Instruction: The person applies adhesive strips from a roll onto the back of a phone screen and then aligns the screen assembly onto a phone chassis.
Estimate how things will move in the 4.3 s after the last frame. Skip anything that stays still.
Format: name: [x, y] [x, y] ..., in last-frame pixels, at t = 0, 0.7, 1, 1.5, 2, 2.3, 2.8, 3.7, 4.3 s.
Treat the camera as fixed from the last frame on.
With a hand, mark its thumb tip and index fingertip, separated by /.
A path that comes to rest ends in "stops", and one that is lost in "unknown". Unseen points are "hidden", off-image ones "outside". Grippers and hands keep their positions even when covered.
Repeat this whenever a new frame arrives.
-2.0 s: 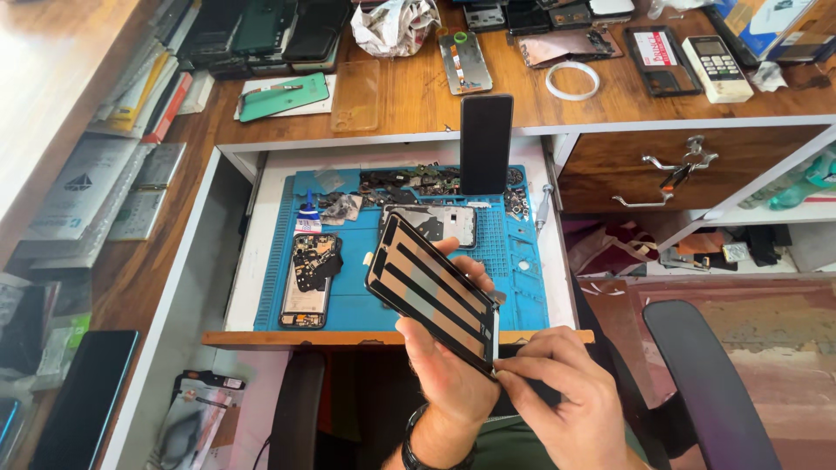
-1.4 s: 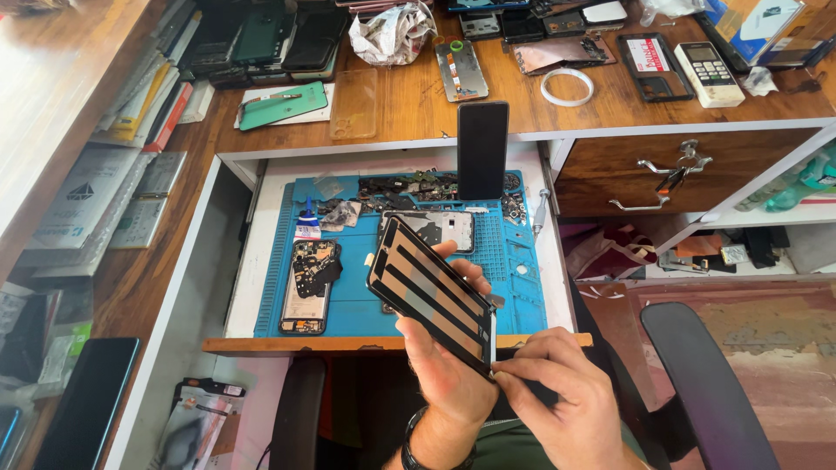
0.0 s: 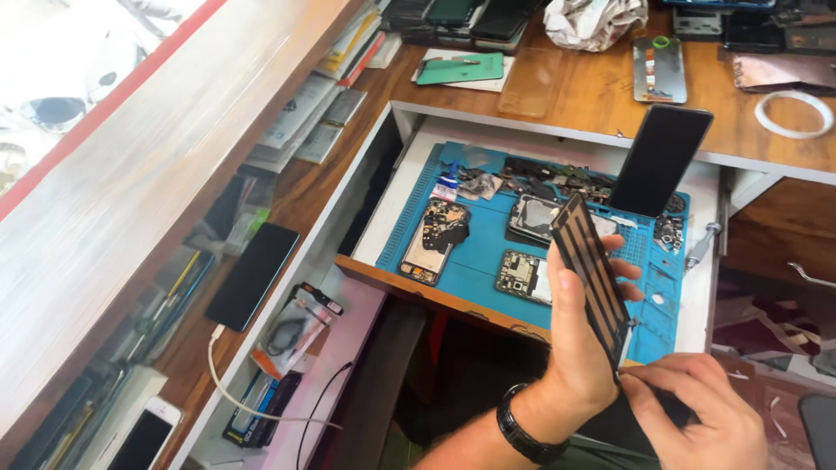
black phone screen with copper stripes: [590, 281] [592, 262] [594, 262] [597, 262] [598, 264] [600, 266] [591, 270] [531, 189] [530, 51]
silver phone chassis with black panel: [528, 278] [528, 278] [528, 278] [528, 278] [528, 278] [528, 278] [528, 278] [528, 278] [553, 230]
white adhesive backing strip: hidden [618, 333] [620, 334] [620, 334] [622, 336] [627, 340] outside hidden hidden
left hand: [560, 272]/[584, 221] [544, 263]/[589, 228] [547, 263]/[583, 226] [551, 268]/[579, 225] [548, 264]/[595, 230] [549, 266]/[597, 234] [515, 245]/[608, 226] [516, 227]/[492, 182] [539, 260]/[534, 223]
right hand: [624, 384]/[628, 369] [618, 375]/[620, 361] [618, 376]/[621, 362] [616, 376]/[621, 362] [619, 374]/[626, 362] [619, 373]/[630, 362] outside [550, 262]/[578, 153] [547, 87]/[550, 11]

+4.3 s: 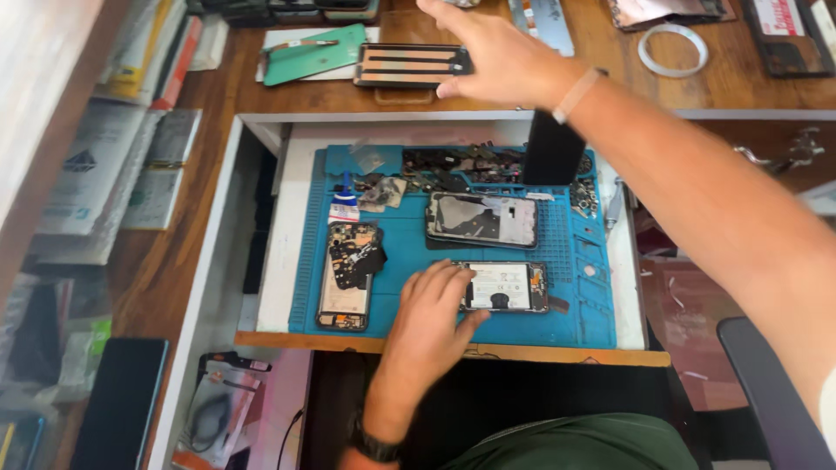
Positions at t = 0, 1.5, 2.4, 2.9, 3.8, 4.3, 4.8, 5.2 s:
black phone screen with copper stripes: [413, 65] [413, 86] stops
silver phone chassis with black panel: [498, 287] [635, 356] [658, 347] [672, 356] [676, 366] [688, 373] [732, 449] outside
left hand: [486, 314]/[470, 272] [568, 319]/[677, 339] [601, 320]/[673, 318] [620, 348]/[667, 298] [623, 350]/[670, 310] [630, 356]/[676, 317] [649, 405]/[669, 335] [661, 429]/[671, 346]
right hand: [441, 98]/[422, 1] [704, 327]/[677, 328] [753, 269]/[742, 232] [692, 273]/[680, 255] [704, 283]/[691, 262] [700, 278]/[696, 266] [754, 351]/[778, 328] [760, 365]/[793, 359]

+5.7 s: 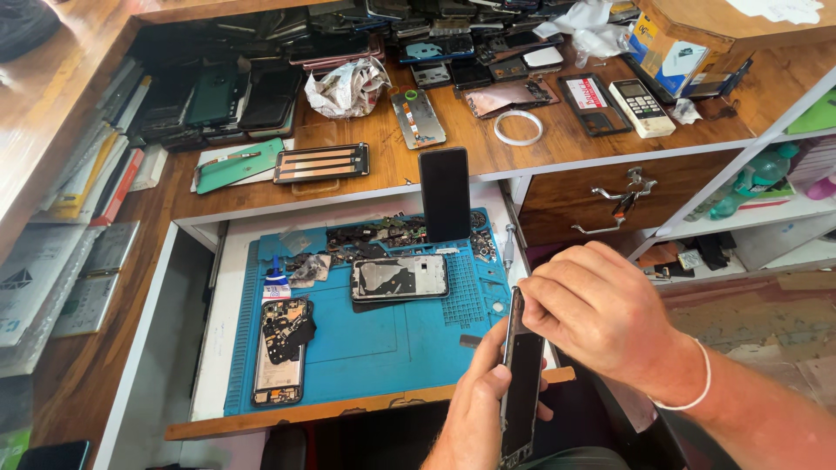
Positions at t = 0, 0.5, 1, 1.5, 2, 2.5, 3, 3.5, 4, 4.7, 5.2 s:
silver phone chassis with black panel: [521, 379] [519, 379] [518, 380] [510, 385] [510, 392] [508, 394] [499, 374] [467, 331] [452, 329] [461, 330] [423, 333]
left hand: [499, 373]/[514, 319] [495, 368]/[510, 319] [478, 357]/[524, 323] [462, 355]/[543, 346] [461, 362]/[548, 361] [452, 361]/[545, 361] [449, 342]/[535, 337] [417, 314]/[494, 302] [411, 315]/[481, 304] [420, 312]/[480, 304] [382, 321]/[454, 307]
right hand: [523, 294]/[530, 283] [525, 286]/[534, 289] [582, 280]/[587, 285] [575, 290]/[566, 272] [570, 301]/[547, 292] [564, 336]/[545, 293] [543, 361]/[528, 266] [521, 399]/[522, 270] [506, 429]/[490, 420] [493, 452]/[462, 445] [485, 442]/[464, 435]

